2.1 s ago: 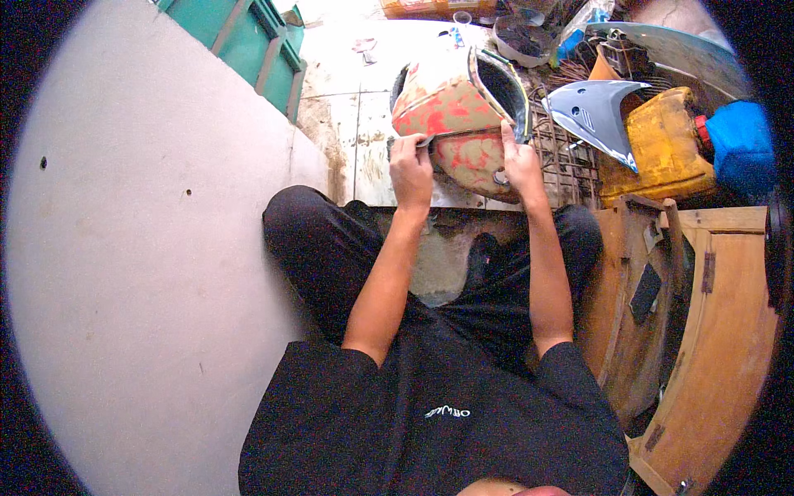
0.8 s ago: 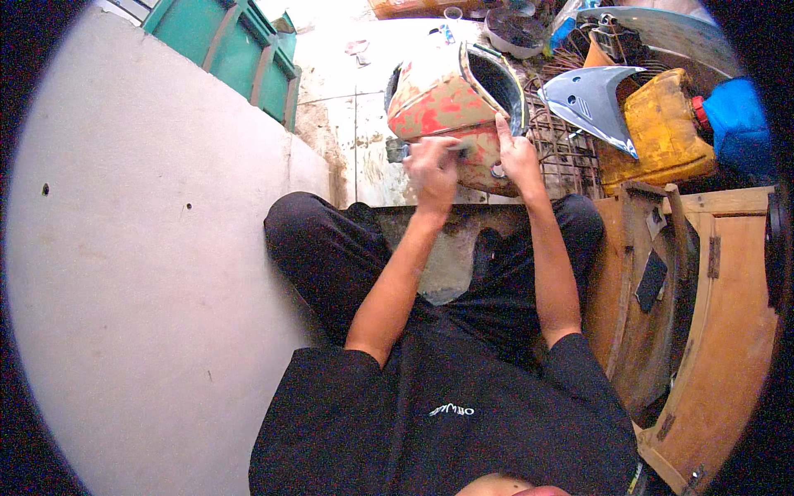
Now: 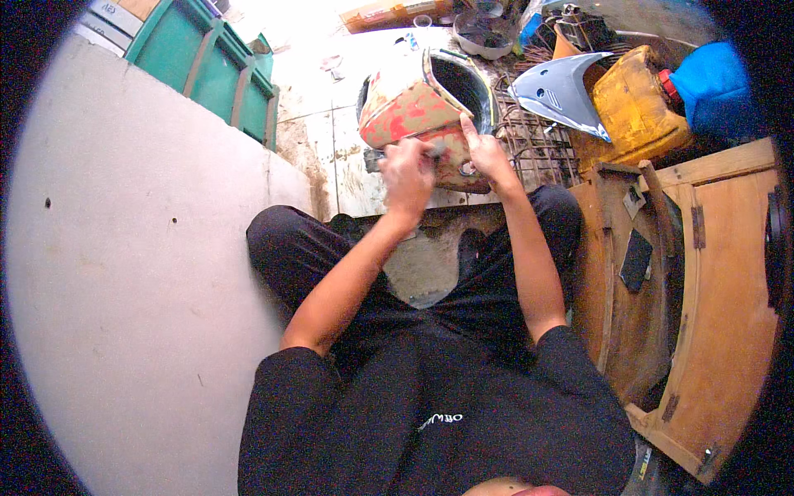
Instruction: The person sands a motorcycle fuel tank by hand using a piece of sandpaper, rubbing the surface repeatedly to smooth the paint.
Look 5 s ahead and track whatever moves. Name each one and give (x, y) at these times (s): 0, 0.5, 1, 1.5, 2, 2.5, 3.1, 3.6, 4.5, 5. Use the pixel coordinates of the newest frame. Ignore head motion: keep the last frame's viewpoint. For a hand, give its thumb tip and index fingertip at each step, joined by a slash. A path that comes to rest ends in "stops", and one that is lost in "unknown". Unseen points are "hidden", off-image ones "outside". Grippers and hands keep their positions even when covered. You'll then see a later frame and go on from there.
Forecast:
small dark piece of sandpaper: (435, 151) (388, 157) (397, 162) (431, 172) (435, 174) (389, 157) (432, 173) (383, 164) (438, 180) (401, 169)
left hand: (421, 156)/(423, 147) (393, 152)/(389, 153) (398, 159)/(392, 156) (428, 169)/(423, 167) (435, 175)/(428, 171) (394, 154)/(389, 157) (430, 174)/(425, 169) (387, 162)/(384, 165) (429, 176)/(423, 177) (404, 165)/(401, 165)

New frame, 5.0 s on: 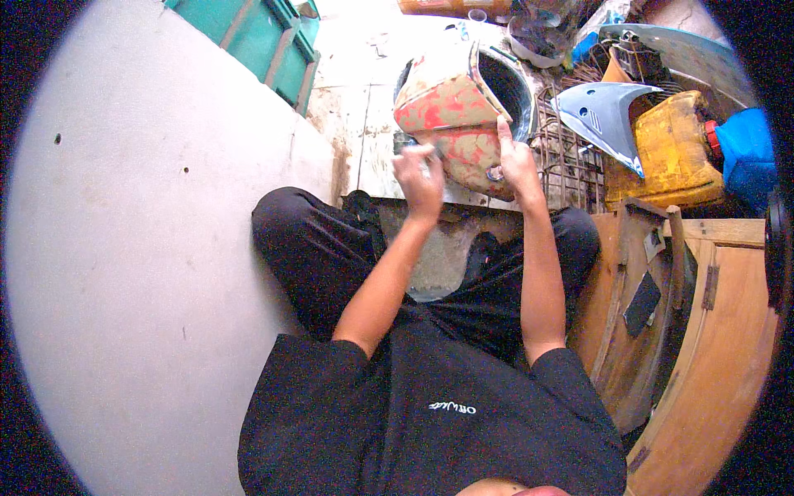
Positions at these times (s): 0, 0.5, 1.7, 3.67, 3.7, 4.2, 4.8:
small dark piece of sandpaper: (429, 157) (418, 142) (426, 152) (424, 143) (435, 155) (467, 176) (415, 131)
left hand: (433, 155)/(430, 154) (424, 143)/(420, 142) (433, 152)/(429, 146) (431, 147)/(428, 149) (436, 153)/(433, 153) (459, 169)/(450, 169) (419, 134)/(412, 138)

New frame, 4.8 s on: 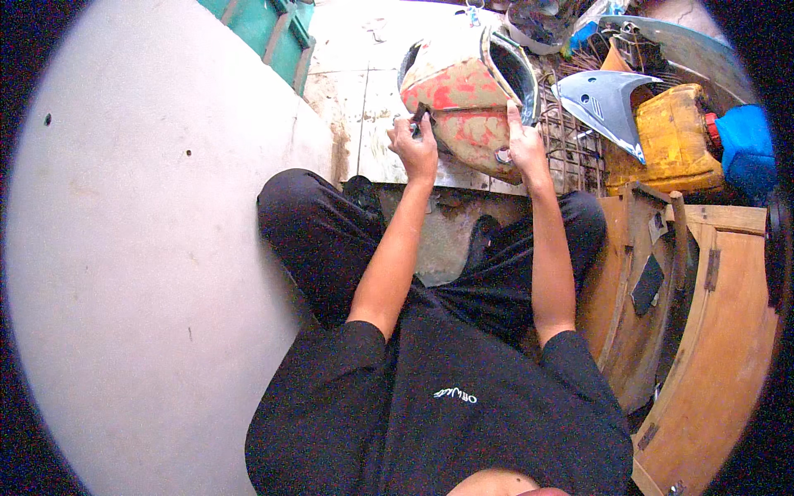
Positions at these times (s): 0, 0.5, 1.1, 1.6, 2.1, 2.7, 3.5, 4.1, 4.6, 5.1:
small dark piece of sandpaper: (422, 115) (427, 129) (469, 157) (428, 127) (425, 119) (474, 161) (445, 147) (465, 155) (431, 134) (430, 134)
left hand: (426, 118)/(419, 122) (431, 129)/(428, 129) (464, 156)/(461, 153) (431, 122)/(427, 124) (429, 120)/(421, 121) (466, 162)/(465, 156) (450, 139)/(447, 138) (465, 158)/(460, 150) (433, 132)/(427, 133) (436, 131)/(429, 136)

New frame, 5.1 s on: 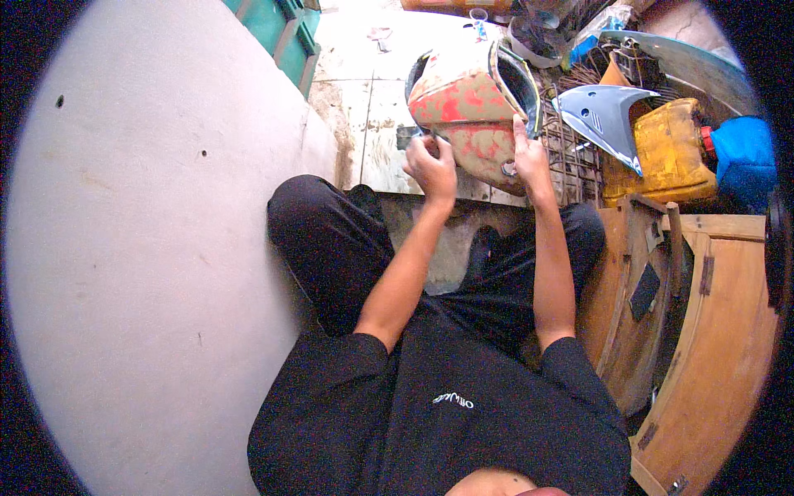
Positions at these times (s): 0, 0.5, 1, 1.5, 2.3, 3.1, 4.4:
small dark piece of sandpaper: (437, 144) (457, 160) (473, 163) (466, 164) (472, 171) (477, 169) (463, 156)
left hand: (443, 142)/(436, 146) (459, 156)/(452, 158) (473, 169)/(466, 170) (469, 158)/(461, 157) (480, 166)/(472, 165) (479, 174)/(470, 173) (473, 160)/(450, 157)

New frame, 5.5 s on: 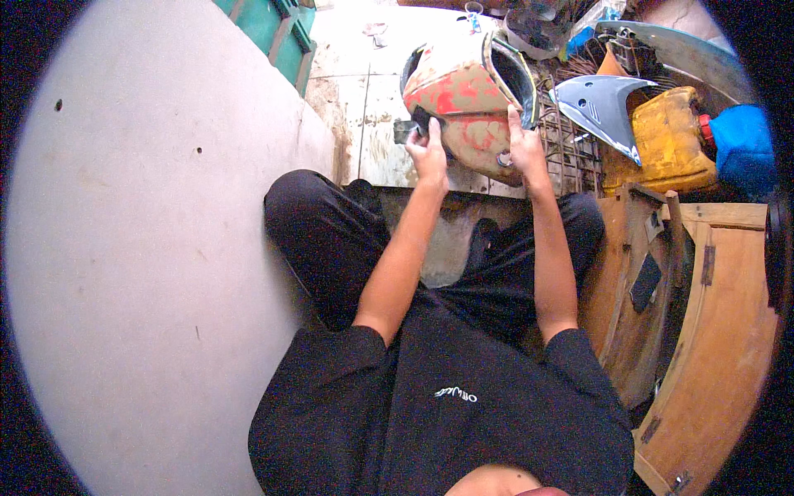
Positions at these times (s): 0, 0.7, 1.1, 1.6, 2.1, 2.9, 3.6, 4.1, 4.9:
small dark piece of sandpaper: (422, 118) (424, 125) (428, 123) (417, 117) (458, 138) (465, 147) (456, 147) (413, 121) (491, 128)
left hand: (434, 119)/(420, 127) (432, 127)/(415, 140) (438, 124)/(418, 138) (425, 120)/(409, 133) (467, 149)/(430, 153) (473, 158)/(434, 159) (468, 153)/(435, 156) (424, 119)/(418, 137) (492, 143)/(428, 139)

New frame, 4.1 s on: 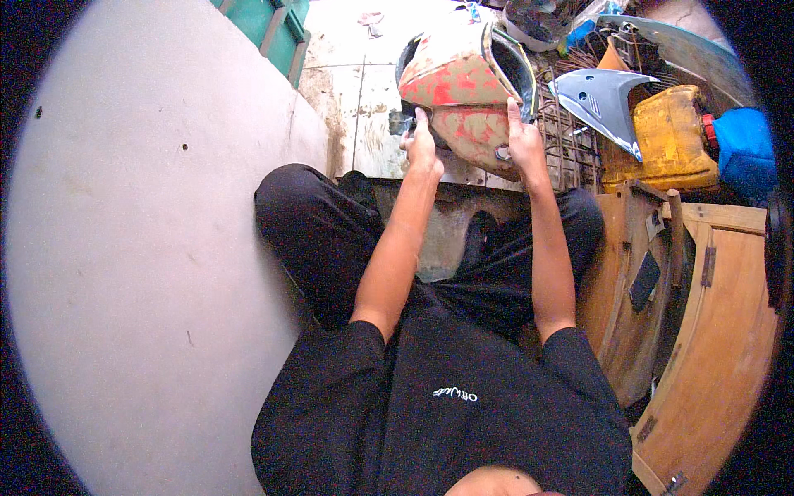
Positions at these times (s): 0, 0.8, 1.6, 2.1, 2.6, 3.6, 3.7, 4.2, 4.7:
beige and red motorcycle helmet shell: (466, 99) (473, 99) (473, 94) (476, 92) (473, 93) (481, 90) stops
small dark piece of sandpaper: (411, 113) (491, 122) (465, 99) (470, 106) (493, 126) (501, 121) (506, 132) (495, 106) (505, 110)
left hand: (422, 111)/(416, 129) (493, 137)/(427, 132) (471, 117)/(396, 106) (469, 118)/(402, 90) (487, 131)/(419, 89) (491, 129)/(495, 104) (491, 135)/(503, 117) (489, 138)/(494, 110) (496, 146)/(491, 112)
right hand: (512, 101)/(507, 141) (513, 105)/(504, 139) (524, 99)/(493, 139) (515, 101)/(486, 136) (535, 102)/(490, 111) (537, 107)/(485, 99) (536, 107)/(489, 100) (496, 81)/(479, 79) (505, 85)/(492, 89)

